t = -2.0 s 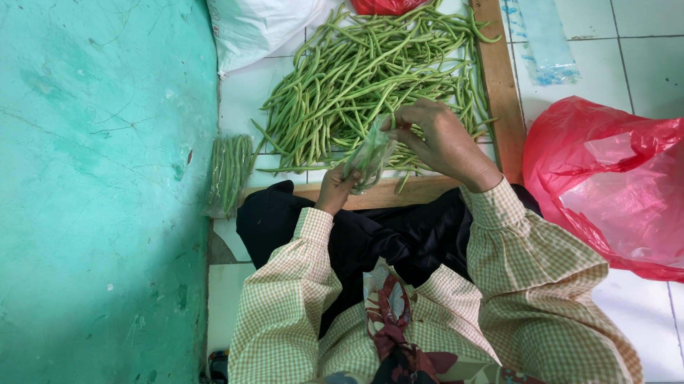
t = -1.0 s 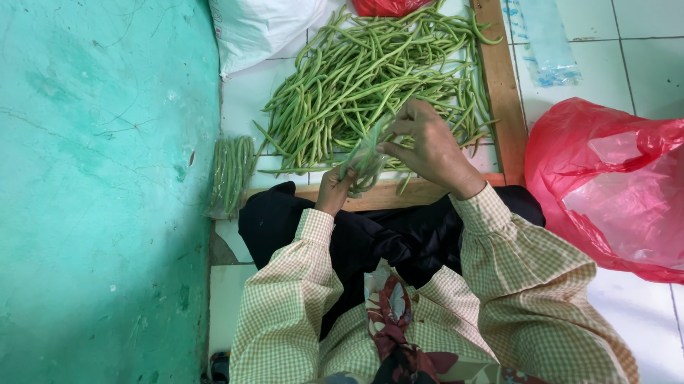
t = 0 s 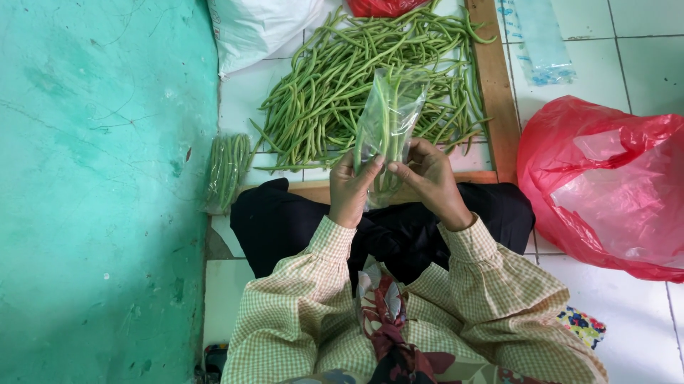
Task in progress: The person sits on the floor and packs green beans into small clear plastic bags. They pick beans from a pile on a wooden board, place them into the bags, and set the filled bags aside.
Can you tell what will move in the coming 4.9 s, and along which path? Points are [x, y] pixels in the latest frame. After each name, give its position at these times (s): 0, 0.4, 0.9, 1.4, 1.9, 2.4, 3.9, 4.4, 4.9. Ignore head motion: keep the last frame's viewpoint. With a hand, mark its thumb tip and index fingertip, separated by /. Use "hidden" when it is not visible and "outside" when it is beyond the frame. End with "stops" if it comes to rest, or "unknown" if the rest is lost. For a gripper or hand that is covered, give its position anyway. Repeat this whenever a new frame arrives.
clear plastic bag of green beans: [387, 133] [397, 132] [336, 126] [334, 133] [330, 132] [333, 132] [381, 157] stops
long green bean: hidden hidden hidden hidden [400, 164] [410, 159] [480, 64] [423, 88] [419, 107]
left hand: [387, 154]/[382, 156] [372, 144]/[385, 139] [335, 151]/[339, 162] [317, 154]/[332, 149] [315, 158]/[322, 148] [319, 154]/[326, 143] [359, 172]/[370, 167] stops
right hand: [385, 161]/[389, 149] [397, 159]/[401, 154] [399, 143]/[399, 134] [400, 174]/[400, 164] [414, 165]/[414, 160] [457, 158]/[456, 153] [438, 81]/[440, 73] [390, 115]/[391, 105] [426, 95]/[423, 90]

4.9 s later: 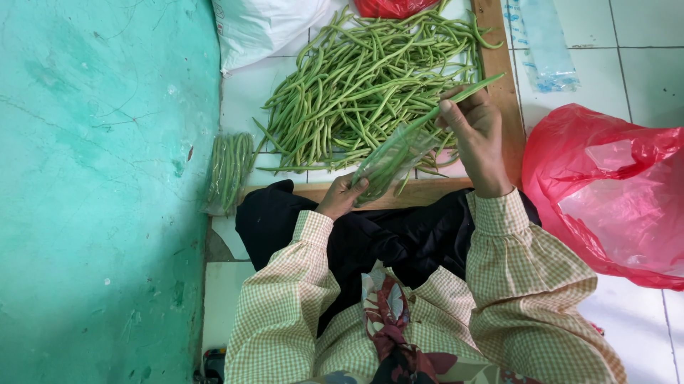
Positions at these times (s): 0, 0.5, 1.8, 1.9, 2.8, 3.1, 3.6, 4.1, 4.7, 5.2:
clear plastic bag of green beans: [390, 162] [386, 164] [419, 156] [414, 146] [429, 147] [455, 125] [470, 131] [479, 114] [465, 105] [497, 55]
long green bean: [436, 112] [415, 132] hidden hidden hidden hidden hidden hidden hidden hidden
left hand: [368, 178]/[377, 175] [360, 180]/[369, 175] [389, 167]/[403, 155] [397, 159]/[410, 146] [438, 160]/[430, 152] [470, 147]/[454, 119] [471, 127]/[463, 114] [493, 144]/[474, 100] [477, 123]/[447, 134] [512, 176]/[464, 83]
right hand: [444, 101]/[440, 95] [426, 118]/[422, 110] [454, 139]/[449, 104] [417, 161]/[417, 135] [427, 167]/[427, 158] [432, 158]/[438, 139] [433, 160]/[435, 147] [436, 145]/[441, 129] [432, 164]/[421, 147] [449, 137]/[466, 93]

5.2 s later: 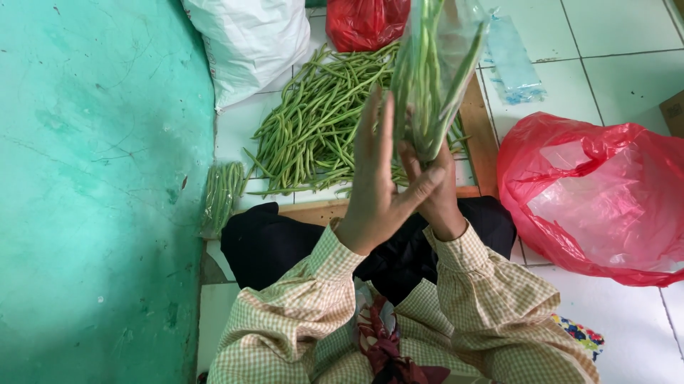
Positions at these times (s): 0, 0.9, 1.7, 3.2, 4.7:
clear plastic bag of green beans: [433, 75] [399, 113] [391, 123] [379, 153] [368, 209]
left hand: [440, 173]/[387, 98] [411, 162]/[404, 138] [400, 165]/[392, 153] [393, 164]/[391, 145] [369, 156]/[368, 151]
right hand: [403, 147]/[414, 108] [422, 151]/[433, 133] [416, 162]/[425, 139] [402, 167]/[411, 157] [373, 225]/[375, 231]

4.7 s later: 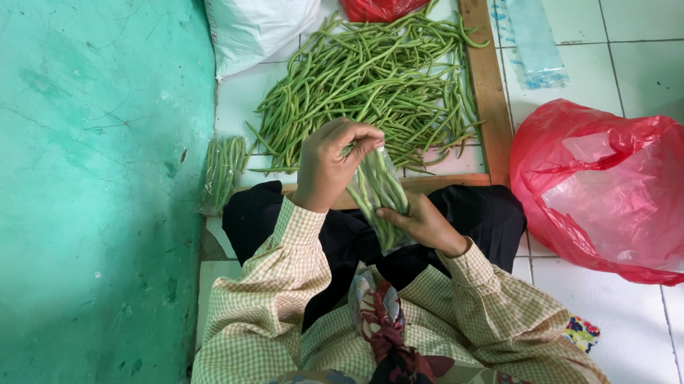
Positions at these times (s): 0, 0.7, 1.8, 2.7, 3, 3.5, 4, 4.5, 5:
clear plastic bag of green beans: [378, 194] [382, 171] [374, 164] [216, 199] [207, 184] [204, 181] [216, 170] stops
left hand: [384, 138]/[383, 132] [399, 144]/[407, 133] [324, 148]/[330, 140] [172, 225]/[180, 216] [183, 216]/[188, 210] [195, 212]/[197, 218] [260, 184]/[253, 172] [374, 185]/[368, 165] [517, 173]/[522, 156]
right hand: [380, 210]/[382, 216] [384, 217]/[382, 204] [419, 154]/[414, 152] [242, 171]/[245, 161] [209, 155]/[226, 141] [263, 172]/[265, 169] [366, 171]/[366, 166] [483, 151]/[492, 142] [500, 176]/[497, 155]

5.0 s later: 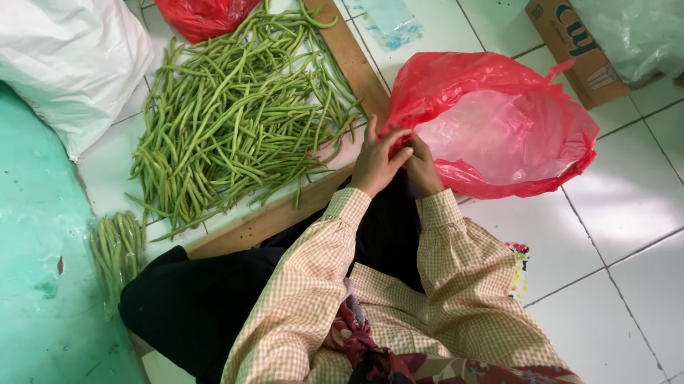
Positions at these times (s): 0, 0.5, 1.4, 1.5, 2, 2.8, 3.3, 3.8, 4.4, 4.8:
empty clear plastic bag: hidden hidden [512, 114] [511, 107] [512, 107] [300, 185] [265, 184] [269, 206] [251, 189] [277, 203]
left hand: [411, 149]/[410, 130] [419, 182]/[421, 146] [409, 203]/[411, 175] [404, 200]/[404, 172] [354, 188]/[351, 163] [309, 202]/[291, 165] [270, 210]/[267, 203] [255, 195]/[261, 194] [263, 201]/[254, 200] [272, 212]/[265, 213]
right hand: [402, 153]/[391, 134] [428, 161]/[446, 142] [531, 97]/[526, 106] [534, 96]/[526, 100] [552, 104]/[544, 109] [310, 169]/[307, 172] [272, 145]/[274, 148] [278, 178]/[279, 178] [264, 196]/[257, 184] [285, 219]/[295, 216]

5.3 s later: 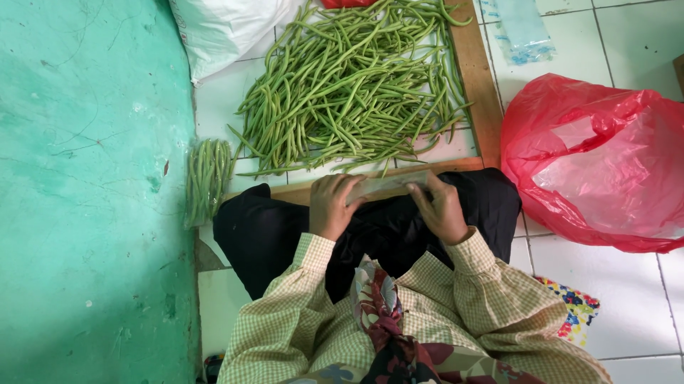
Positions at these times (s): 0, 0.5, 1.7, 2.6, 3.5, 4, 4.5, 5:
empty clear plastic bag: [385, 185] [384, 162] [336, 161] [345, 156] [365, 164] [360, 169] [330, 164] [339, 164]
green bean: hidden hidden hidden [441, 115] [384, 156] hidden hidden hidden
left hand: [364, 200]/[363, 176] [340, 181]/[327, 159] [330, 170]/[328, 165] [332, 157]/[330, 154] [353, 158]/[354, 156] [356, 162]/[355, 158] [327, 161]/[325, 157] [327, 158]/[325, 155]
right hand: [407, 181]/[410, 188] [403, 182]/[403, 180] [401, 135]/[393, 124] [478, 92]/[491, 79] [388, 159]/[389, 155] [372, 164]/[377, 161] [402, 126]/[405, 119] [400, 153]/[396, 145]

